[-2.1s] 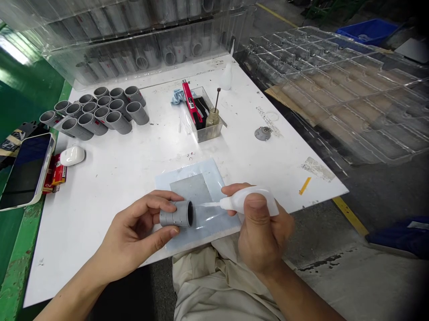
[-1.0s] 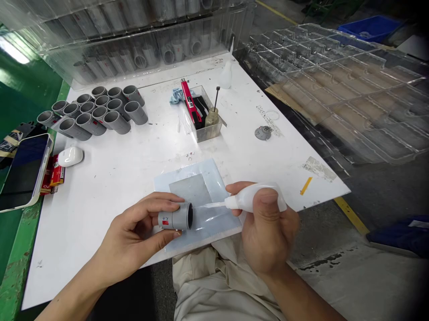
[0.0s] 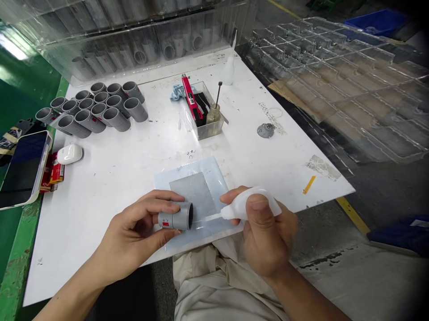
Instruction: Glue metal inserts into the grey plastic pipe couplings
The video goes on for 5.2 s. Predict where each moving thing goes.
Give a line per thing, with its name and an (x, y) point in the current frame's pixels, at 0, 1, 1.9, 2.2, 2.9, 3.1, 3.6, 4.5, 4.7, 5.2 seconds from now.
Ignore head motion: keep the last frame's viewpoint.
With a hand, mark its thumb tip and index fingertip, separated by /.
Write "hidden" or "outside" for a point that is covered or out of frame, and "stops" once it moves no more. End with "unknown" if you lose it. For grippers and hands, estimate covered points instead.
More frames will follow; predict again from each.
grey plastic pipe coupling: (176, 217) (176, 216) (178, 215) (177, 215) (173, 212) (173, 212) (172, 214) (171, 203) (166, 208) (183, 208)
white glue bottle: (251, 204) (250, 101) (246, 102) stops
round metal insert: (265, 130) hidden (262, 137) (257, 139) (197, 214) (196, 212) (193, 213) (189, 198) (188, 201) (183, 210)
left hand: (176, 230)/(177, 212) (174, 226)/(179, 210) (175, 226)/(180, 210) (173, 224)/(178, 207) (175, 222)/(177, 199) (176, 222)/(178, 198) (176, 223)/(178, 199) (172, 212)/(162, 188) (172, 211)/(174, 185) (182, 217)/(168, 182)
right hand: (252, 192)/(223, 205) (244, 102)/(244, 96) (272, 137)/(255, 130) (265, 139)/(256, 134) (204, 220)/(201, 209) (207, 217)/(202, 206) (205, 221)/(198, 210) (193, 219)/(184, 197) (187, 231)/(175, 212) (220, 102)/(224, 94)

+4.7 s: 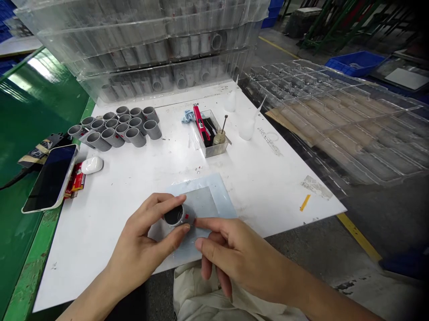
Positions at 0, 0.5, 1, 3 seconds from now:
grey plastic pipe coupling: (178, 218) (193, 220) (188, 215) (198, 229)
round metal insert: (196, 213) (192, 221) (188, 218) (200, 231)
thin metal rod tool: (225, 125) (225, 125) (247, 147) (229, 223)
left hand: (182, 222)/(186, 198) (190, 228)/(181, 195) (189, 224)/(177, 189) (191, 237)/(185, 202)
right hand: (195, 242)/(184, 224) (226, 132)/(228, 125) (251, 143)/(240, 134) (232, 222)/(222, 220)

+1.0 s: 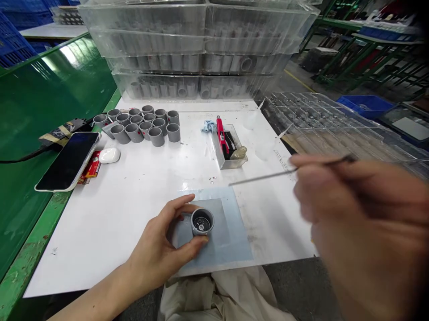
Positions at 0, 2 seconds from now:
grey plastic pipe coupling: (202, 224) (211, 241)
round metal insert: (202, 226) (213, 243)
thin metal rod tool: (292, 171) (259, 243)
left hand: (200, 233)/(195, 196) (200, 248)/(205, 210)
right hand: (296, 168)/(287, 158) (261, 242)/(254, 239)

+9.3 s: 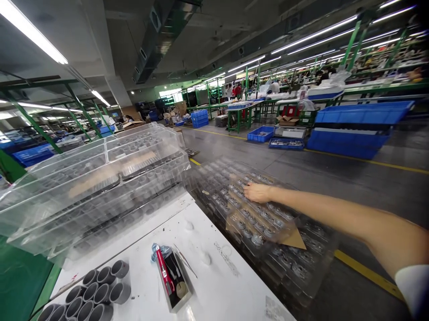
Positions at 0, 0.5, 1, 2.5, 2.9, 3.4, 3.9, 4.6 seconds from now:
white glue bottle: (206, 258) (206, 258) (206, 258) outside outside outside outside outside
light blue cloth: (160, 252) (160, 252) (160, 252) (157, 253) (146, 295) outside outside outside
right hand: (246, 200)/(243, 196) (248, 202)/(247, 197) (231, 220)/(236, 217) outside outside outside outside (273, 306)/outside

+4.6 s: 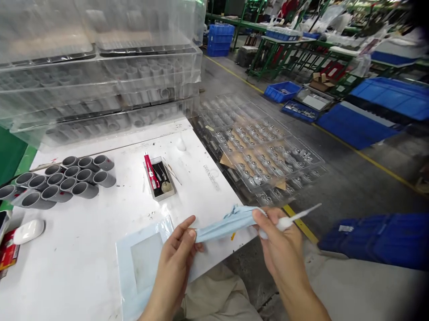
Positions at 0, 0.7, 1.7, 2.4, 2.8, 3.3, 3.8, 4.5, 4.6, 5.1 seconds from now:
white glue bottle: (276, 226) (274, 232) hidden hidden hidden (230, 264) (235, 262) hidden hidden hidden
light blue cloth: (227, 224) (240, 225) (200, 230) (193, 240) (190, 242) (190, 243) (181, 240) (187, 249) (187, 251) (185, 255)
left hand: (194, 226)/(192, 217) (223, 221)/(235, 222) (195, 244)/(200, 238) (194, 253)/(200, 251) (185, 256)/(194, 253) (185, 254)/(187, 261) (177, 255)/(177, 257) (186, 257)/(193, 254) (184, 258)/(194, 257) (181, 255)/(185, 261)
right hand: (256, 209)/(276, 226) (251, 216)/(271, 233) (209, 240)/(211, 260) (209, 255)/(204, 257) (210, 257)/(202, 252) (209, 255)/(205, 259) (214, 254)/(208, 259) (206, 260)/(197, 252) (206, 261)/(197, 254) (208, 263)/(200, 260)

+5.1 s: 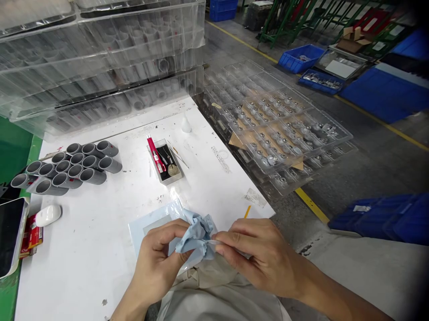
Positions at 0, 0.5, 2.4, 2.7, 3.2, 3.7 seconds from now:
white glue bottle: hidden hidden hidden hidden (244, 217) (227, 209)
light blue cloth: (197, 237) (153, 224) (144, 151) stops
grey plastic pipe coupling: hidden hidden (138, 202) (143, 211) (149, 225) hidden
grey plastic pipe coupling: hidden hidden (118, 188) (119, 203) stops
grey plastic pipe coupling: hidden hidden (100, 220) (97, 226) (91, 237) (91, 237)
left hand: (193, 237)/(197, 243) (148, 225)/(147, 222) (128, 188)/(119, 183) (128, 200)/(121, 184) (136, 238)/(154, 221) unknown
right hand: (222, 245)/(213, 242) (229, 239)/(216, 236) (224, 197)/(219, 197) (223, 201)/(220, 197) (239, 196)/(232, 191) (225, 208)/(226, 187)

